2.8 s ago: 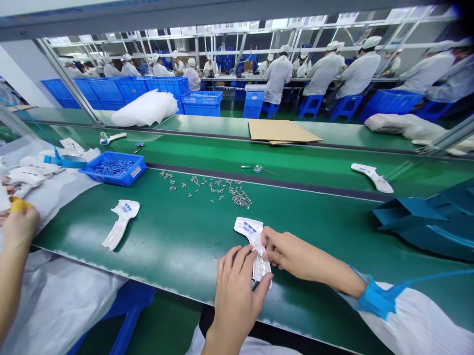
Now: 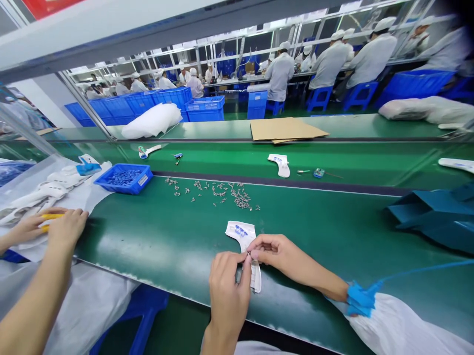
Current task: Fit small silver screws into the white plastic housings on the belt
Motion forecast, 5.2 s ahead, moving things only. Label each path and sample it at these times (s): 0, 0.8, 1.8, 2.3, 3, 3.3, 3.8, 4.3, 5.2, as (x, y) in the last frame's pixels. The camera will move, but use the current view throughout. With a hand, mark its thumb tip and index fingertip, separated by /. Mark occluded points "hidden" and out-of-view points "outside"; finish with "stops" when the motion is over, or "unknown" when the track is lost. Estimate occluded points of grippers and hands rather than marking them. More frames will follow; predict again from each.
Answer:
white plastic housing: (247, 245) (245, 248) (247, 249) (243, 246) (244, 249) (243, 246) (242, 246) (239, 243) (294, 169)
white plastic housing: hidden hidden hidden (163, 241) (163, 241) (163, 241) (163, 241) (163, 241) (176, 240)
left hand: (244, 259)/(249, 262) (258, 273)/(249, 249) (257, 273)/(247, 249) (247, 271)/(251, 267) (251, 270)/(245, 247) (258, 273)/(249, 250) (258, 272)/(248, 249) (248, 268)/(243, 246) (180, 259)/(176, 243)
right hand: (249, 253)/(247, 255) (253, 256)/(258, 265) (260, 210)/(258, 213) (245, 263)/(252, 274) (253, 259)/(259, 265) (253, 259)/(260, 267) (254, 257)/(259, 265) (248, 257)/(252, 238) (293, 180)/(293, 172)

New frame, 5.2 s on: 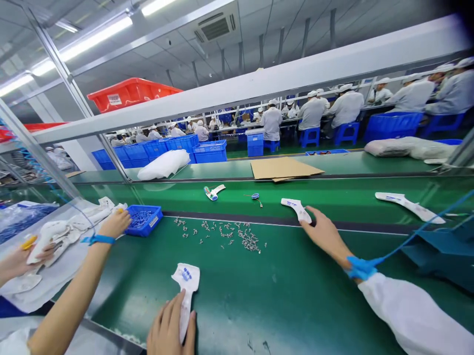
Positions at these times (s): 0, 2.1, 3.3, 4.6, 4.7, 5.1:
white plastic housing: (298, 209) (355, 210) stops
white plastic housing: (187, 289) (256, 291) (257, 305) stops
left hand: (189, 314)/(185, 292) (265, 329)/(272, 327) (263, 344)/(259, 310) (263, 343)/(258, 312) stops
right hand: (299, 220)/(297, 212) (268, 308)/(257, 297) (260, 318)/(268, 333) (262, 237)/(254, 235) (258, 235)/(253, 234) (261, 243)/(254, 237)

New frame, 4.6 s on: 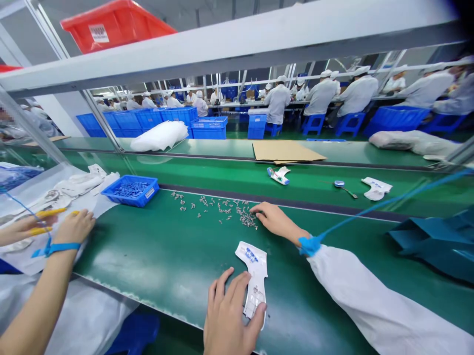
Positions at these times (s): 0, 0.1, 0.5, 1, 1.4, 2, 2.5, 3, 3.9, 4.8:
white plastic housing: (256, 274) (256, 275) (255, 273) (256, 273) (255, 272) (253, 266) (254, 274) (251, 272) (247, 264) (288, 179)
left hand: (254, 303)/(252, 279) (253, 302)/(251, 278) (255, 301)/(251, 277) (253, 300)/(251, 277) (251, 300)/(250, 276) (247, 291)/(253, 288) (257, 305)/(255, 284) (260, 312)/(256, 284) (257, 303)/(251, 279) (157, 252)/(158, 241)
right hand: (259, 215)/(251, 213) (255, 212)/(250, 211) (258, 220)/(251, 214) (258, 219)/(252, 217) (260, 218)/(256, 219) (252, 288)/(257, 286) (258, 285)/(263, 295) (263, 288)/(266, 298) (248, 287)/(252, 293) (287, 188)/(283, 188)

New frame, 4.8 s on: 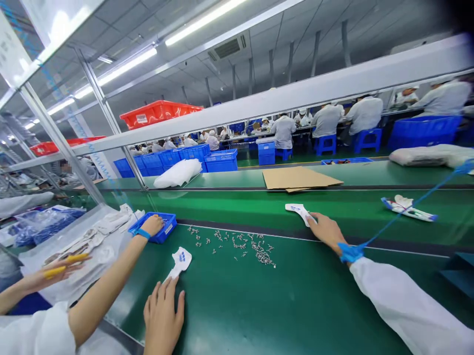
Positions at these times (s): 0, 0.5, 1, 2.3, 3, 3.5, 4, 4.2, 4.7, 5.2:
white plastic housing: (300, 212) (445, 235) stops
white plastic housing: (179, 264) (215, 283) (279, 316) (288, 327) stops
small silver screw: hidden hidden hidden (286, 266) (289, 262) (294, 271) (291, 259) (288, 259) (295, 268) (288, 291)
right hand: (304, 219)/(300, 219) (276, 246)/(275, 250) (277, 250)/(275, 253) (291, 266)/(289, 270) (291, 262)/(290, 266) (299, 272)/(293, 272) (295, 257)/(293, 260) (293, 261)/(290, 263) (299, 269)/(292, 271) (307, 256)/(303, 259)

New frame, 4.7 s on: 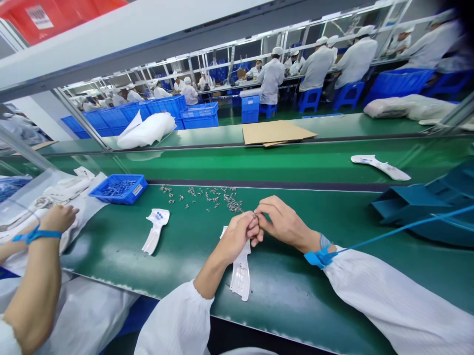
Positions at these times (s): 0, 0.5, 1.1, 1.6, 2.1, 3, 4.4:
white plastic housing: (240, 267) (240, 267) (240, 267) (230, 260) (243, 263) (245, 265) (241, 260)
small silver screw: (256, 213) (247, 232) (235, 257) hidden hidden hidden hidden
left hand: (255, 211)/(249, 228) (242, 215)/(240, 228) (235, 261)/(241, 272) (234, 280)/(238, 264) (258, 295)/(246, 258) (262, 296)/(248, 261) (252, 280)/(258, 275)
right hand: (259, 213)/(253, 216) (269, 201)/(266, 204) (242, 266)/(231, 263) (246, 258)/(241, 264) (252, 266)/(255, 276) (255, 267)/(256, 268) (250, 273)/(242, 249)

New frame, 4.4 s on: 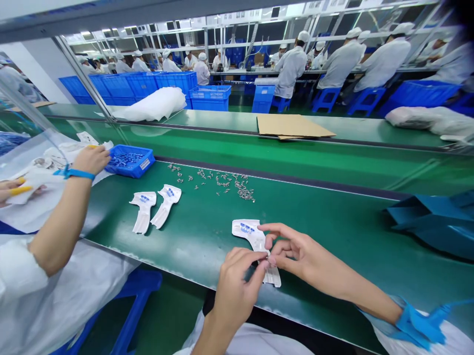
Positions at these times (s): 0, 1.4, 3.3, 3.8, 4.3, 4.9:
white plastic housing: (256, 244) (258, 250) (333, 141) stops
white plastic housing: (166, 204) (166, 204) (186, 209) (222, 228) (270, 254) (275, 243)
left hand: (264, 263)/(271, 259) (273, 276)/(262, 243) (185, 227)/(186, 216) unknown
right hand: (266, 256)/(257, 233) (268, 251)/(277, 262) (261, 188)/(251, 182) (271, 195)/(263, 193) (285, 213)/(279, 216) (274, 238)/(270, 235)

